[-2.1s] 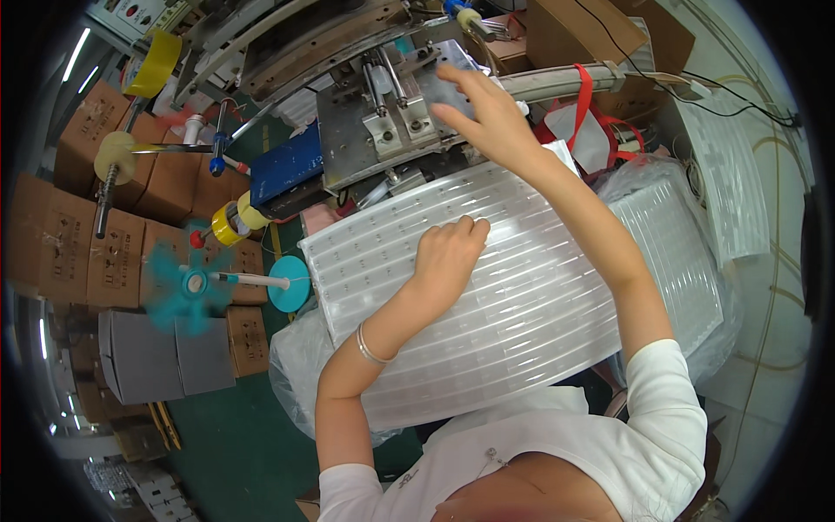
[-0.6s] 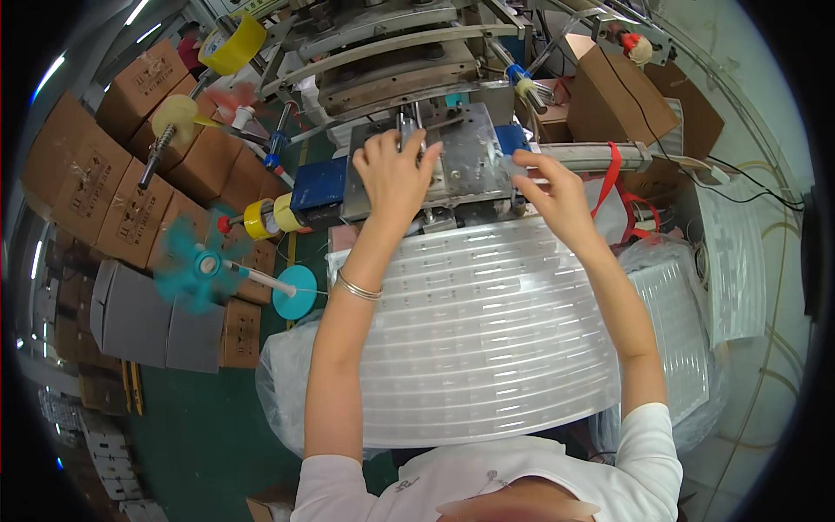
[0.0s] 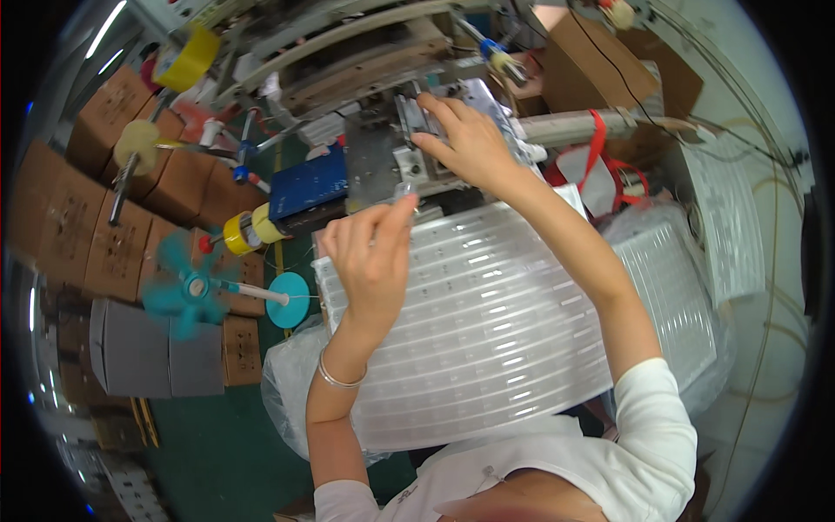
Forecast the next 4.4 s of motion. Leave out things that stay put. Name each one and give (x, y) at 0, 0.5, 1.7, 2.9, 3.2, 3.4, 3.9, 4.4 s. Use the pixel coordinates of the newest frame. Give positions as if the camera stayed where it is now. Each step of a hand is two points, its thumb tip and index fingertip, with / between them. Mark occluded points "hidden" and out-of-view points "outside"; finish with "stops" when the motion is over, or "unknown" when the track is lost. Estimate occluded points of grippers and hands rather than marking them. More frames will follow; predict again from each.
small clear plastic cap: (404, 197) (447, 275) hidden hidden hidden hidden hidden hidden
small clear plastic cap: (425, 117) hidden (390, 114) (544, 242) hidden hidden hidden hidden
small clear plastic cap: hidden (544, 252) (448, 129) hidden hidden hidden (383, 126) (424, 220)
small clear plastic cap: hidden hidden hidden (570, 239) (568, 206) (534, 190) (488, 148) (425, 110)
left hand: (405, 227)/(412, 203) (436, 278)/(443, 264) (408, 140)/(397, 121) (535, 257)/(537, 249) (522, 264)/(532, 247) (474, 262)/(483, 242) (407, 141)/(395, 126) (429, 225)/(420, 203)
right hand: (421, 138)/(425, 101) (558, 255)/(548, 257) (451, 146)/(451, 123) (584, 248)/(573, 247) (575, 222)/(566, 203) (547, 198)/(545, 186) (490, 160)/(489, 139) (426, 127)/(426, 104)

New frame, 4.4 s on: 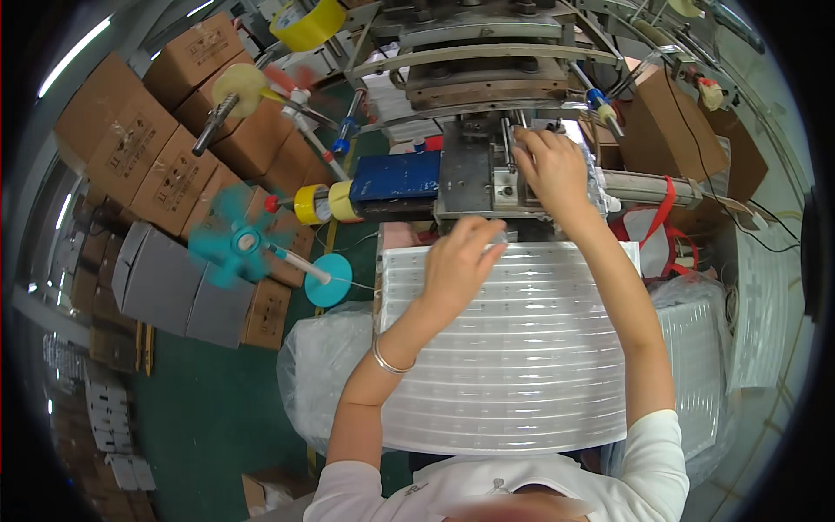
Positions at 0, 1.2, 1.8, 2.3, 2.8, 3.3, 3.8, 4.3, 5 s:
small clear plastic cap: (497, 239) (633, 283) hidden hidden hidden hidden hidden hidden hidden
small clear plastic cap: (517, 138) hidden hidden hidden (452, 204) (310, 371) (304, 410) (386, 315) hidden
small clear plastic cap: hidden hidden (397, 318) (473, 270) (520, 140) hidden hidden hidden (480, 205)
small clear plastic cap: hidden hidden hidden hidden hidden hidden (391, 337) (462, 255) (513, 149)
left hand: (500, 245)/(498, 223) (618, 302)/(626, 288) (360, 300)/(360, 288) (449, 223)/(448, 203) (460, 215)/(455, 194) (299, 372)/(305, 364) (290, 408)/(292, 401) (382, 320)/(386, 309) (489, 214)/(483, 195)
right hand: (514, 155)/(518, 134) (656, 278)/(654, 266) (415, 324)/(397, 319) (490, 294)/(475, 276) (527, 152)/(524, 137) (465, 271)/(452, 258) (406, 339)/(392, 337) (458, 273)/(456, 257) (517, 156)/(518, 139)

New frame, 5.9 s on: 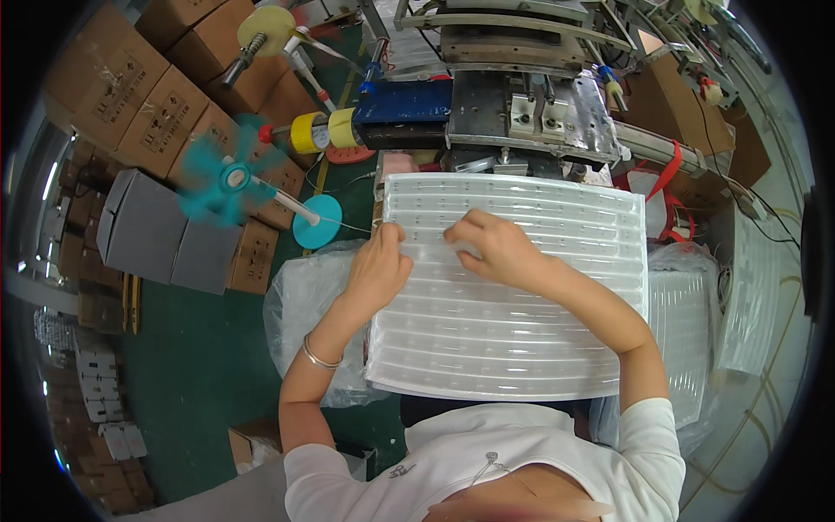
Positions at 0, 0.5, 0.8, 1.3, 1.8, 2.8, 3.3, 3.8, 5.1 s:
small clear plastic cap: hidden hidden (486, 68) (449, 140) (368, 220) (428, 237) hidden hidden hidden
small clear plastic cap: (454, 244) (547, 185) (573, 142) (537, 71) hidden hidden (518, 84) (450, 245) hidden
small clear plastic cap: hidden hidden hidden hidden hidden (552, 173) (551, 92) hidden hidden
left hand: (401, 254)/(403, 238) (417, 259)/(423, 235) (481, 149)/(476, 117) (455, 156)/(454, 133) (380, 223)/(376, 213) (424, 234)/(429, 223) (524, 112)/(520, 92) (442, 253)/(449, 236) (465, 203)/(465, 176)
right hand: (465, 254)/(457, 241) (547, 191)/(543, 177) (570, 158)/(572, 136) (535, 86)/(538, 72) (555, 156)/(560, 134) (555, 184)/(556, 170) (553, 108)/(557, 90) (544, 118)/(547, 93) (567, 196)/(565, 173)

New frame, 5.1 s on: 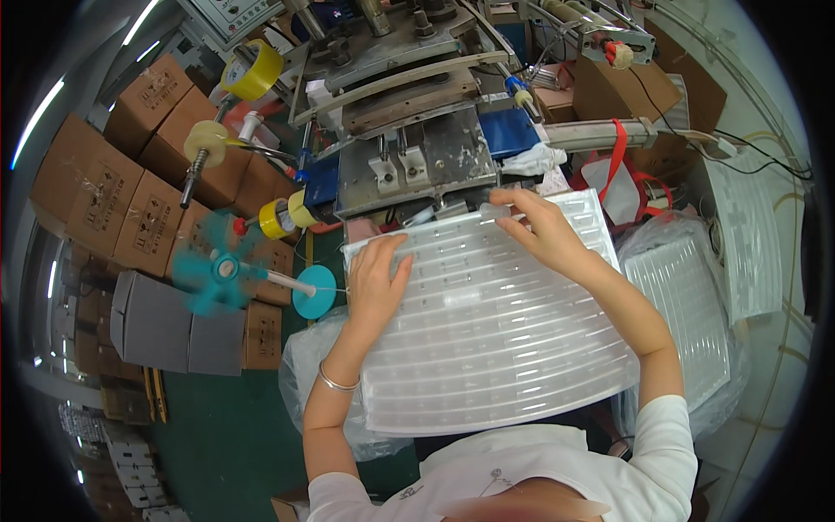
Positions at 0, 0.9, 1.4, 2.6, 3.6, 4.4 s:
small clear plastic cap: hidden (388, 260) (381, 293) hidden hidden hidden
small clear plastic cap: (496, 211) (439, 108) hidden (417, 121) (461, 288) hidden
small clear plastic cap: hidden hidden (445, 270) (478, 137) hidden hidden
left hand: (412, 258)/(405, 234) (403, 260)/(397, 244) (379, 293)/(388, 282) (435, 141)/(421, 126) (454, 301)/(461, 283) (489, 322)/(503, 309)
right hand: (503, 223)/(495, 202) (432, 147)/(429, 120) (448, 298)/(449, 292) (482, 153)/(479, 133) (520, 291)/(503, 278) (558, 353)/(572, 346)

